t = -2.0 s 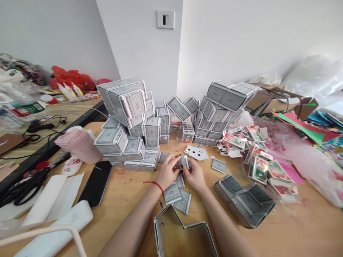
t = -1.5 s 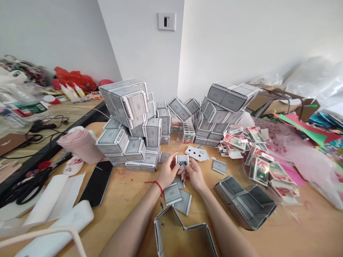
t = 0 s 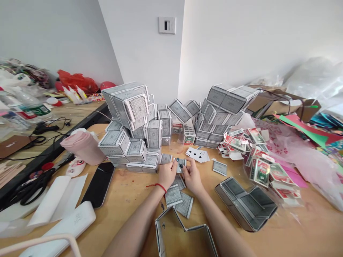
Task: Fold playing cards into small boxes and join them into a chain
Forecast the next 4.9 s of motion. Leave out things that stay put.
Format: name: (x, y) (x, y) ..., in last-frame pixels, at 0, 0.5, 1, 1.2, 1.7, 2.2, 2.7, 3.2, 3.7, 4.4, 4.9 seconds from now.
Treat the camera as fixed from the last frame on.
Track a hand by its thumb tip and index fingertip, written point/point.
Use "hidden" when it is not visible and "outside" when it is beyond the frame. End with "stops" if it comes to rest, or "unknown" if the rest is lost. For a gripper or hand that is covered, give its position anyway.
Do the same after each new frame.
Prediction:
folded grey playing card square: (173, 196) (173, 196) (176, 176) (176, 176) (176, 174) (179, 167) (178, 166) (175, 164) (175, 164) (173, 164) (172, 165)
spade playing card: (198, 155) (198, 155) (198, 155) (198, 155) (196, 154) (196, 157) (187, 159) (187, 163) (186, 163) (191, 164) (186, 170)
left hand: (177, 161)/(175, 173) (177, 171)/(177, 168) (183, 187)/(181, 166) (184, 185)/(181, 165) (179, 177)/(181, 168) (181, 172)/(180, 161) (179, 172)/(180, 160) (177, 169)/(176, 156) (177, 169)/(177, 157) (172, 168)/(176, 158) (172, 168)/(178, 159)
right hand: (183, 166)/(184, 162) (187, 164)/(186, 158) (192, 163)/(191, 158) (193, 163)/(193, 159) (193, 160)/(196, 152) (192, 160)/(201, 154) (196, 160)/(199, 155) (187, 164)/(193, 155) (187, 165)/(193, 159) (191, 164)/(191, 160) (187, 168)/(186, 170)

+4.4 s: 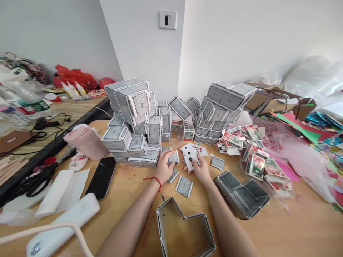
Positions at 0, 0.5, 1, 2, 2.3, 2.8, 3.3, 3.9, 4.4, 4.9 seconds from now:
spade playing card: (190, 158) (186, 164) (193, 155) (186, 162) (186, 163) (183, 163) (182, 164) (181, 163) (180, 163) (179, 160)
right hand: (191, 159)/(190, 156) (186, 162)/(186, 165) (198, 155)/(190, 157) (185, 168)/(185, 155) (185, 169)/(183, 156) (182, 170)/(180, 156) (180, 171)/(181, 154) (184, 164)/(186, 151) (188, 160)/(191, 152) (187, 163)/(188, 153)

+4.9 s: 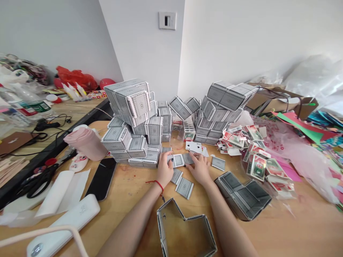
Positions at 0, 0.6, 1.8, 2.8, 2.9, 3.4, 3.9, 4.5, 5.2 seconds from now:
folded grey playing card square: (188, 159) (188, 163) (189, 162) (189, 163) (189, 164) (189, 167) stops
right hand: (187, 164)/(188, 154) (184, 169)/(187, 157) (185, 167)/(187, 155) (185, 168)/(186, 156) (184, 169)/(185, 156) (184, 173)/(184, 160) (184, 172)/(184, 159) (185, 174)/(184, 160) (185, 175)/(184, 160)

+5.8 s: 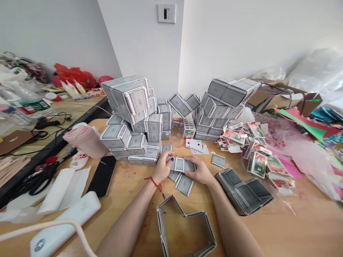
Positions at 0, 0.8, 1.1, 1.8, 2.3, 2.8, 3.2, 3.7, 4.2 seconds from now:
folded grey playing card square: (189, 166) (187, 167) (187, 166) (188, 165) (189, 166) (190, 166) (190, 166) (191, 166) (184, 175)
left hand: (170, 161)/(174, 157) (171, 162)/(176, 158) (172, 161)/(175, 156) (176, 159)/(177, 157) (175, 158)/(177, 157) (175, 158)/(177, 156) (176, 158)/(177, 157) (175, 158)/(175, 155) (174, 155)/(177, 152)

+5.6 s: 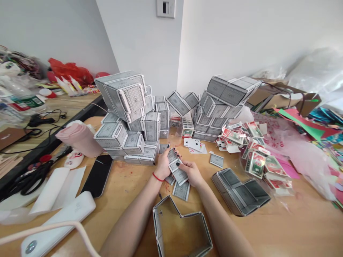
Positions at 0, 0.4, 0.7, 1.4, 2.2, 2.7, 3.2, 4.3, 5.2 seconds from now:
folded grey playing card square: (181, 176) (180, 173) (180, 172) (180, 172) (181, 171) (184, 170) (185, 158) (172, 159) (173, 161)
folded grey playing card square: (173, 157) (173, 161) (173, 161) (173, 157) (174, 158) (173, 156) (177, 145) (174, 146) (178, 149)
spade playing card: (175, 166) (176, 166) (176, 165) (178, 164) (176, 164) (178, 162) (181, 151) (173, 153) (175, 155)
left hand: (172, 147)/(175, 152) (173, 151)/(173, 147) (174, 151)/(173, 146) (180, 154)/(180, 151) (172, 149)/(173, 150) (179, 155)/(181, 149) (179, 154)/(179, 153) (170, 147)/(179, 146) (177, 154)/(178, 151)
right hand: (178, 165)/(176, 168) (179, 168)/(175, 168) (178, 172)/(176, 173) (176, 171)/(175, 172) (177, 168)/(175, 173) (181, 161)/(180, 166) (198, 152)/(189, 159) (195, 146)/(202, 142) (199, 145)/(198, 145)

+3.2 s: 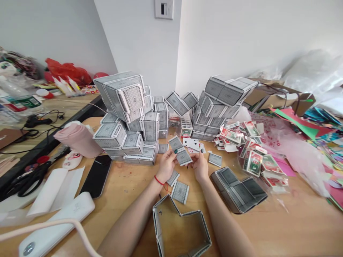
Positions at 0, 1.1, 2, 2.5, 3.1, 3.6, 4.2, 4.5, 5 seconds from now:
folded grey playing card square: (184, 157) (171, 159) (172, 161) (171, 159) hidden hidden hidden hidden hidden
folded grey playing card square: (176, 145) (173, 146) (177, 149) (176, 149) (177, 153) (177, 154) stops
spade playing card: (180, 151) (172, 153) (174, 155) (173, 154) hidden hidden hidden hidden hidden
spade playing card: (191, 143) (191, 143) (190, 143) (189, 143) (190, 149) (189, 151) (186, 152) (184, 152) (181, 154)
left hand: (178, 154)/(178, 152) (169, 147)/(178, 146) (176, 153)/(177, 150) (173, 153)/(176, 146) (174, 156)/(179, 151) stops
right hand: (197, 152)/(188, 159) (194, 146)/(201, 141) (198, 144)/(197, 144) (197, 145)/(194, 145) (205, 149)/(191, 147) (203, 149)/(188, 149) (200, 150)/(185, 150) (198, 151)/(183, 150) (194, 152)/(181, 153)

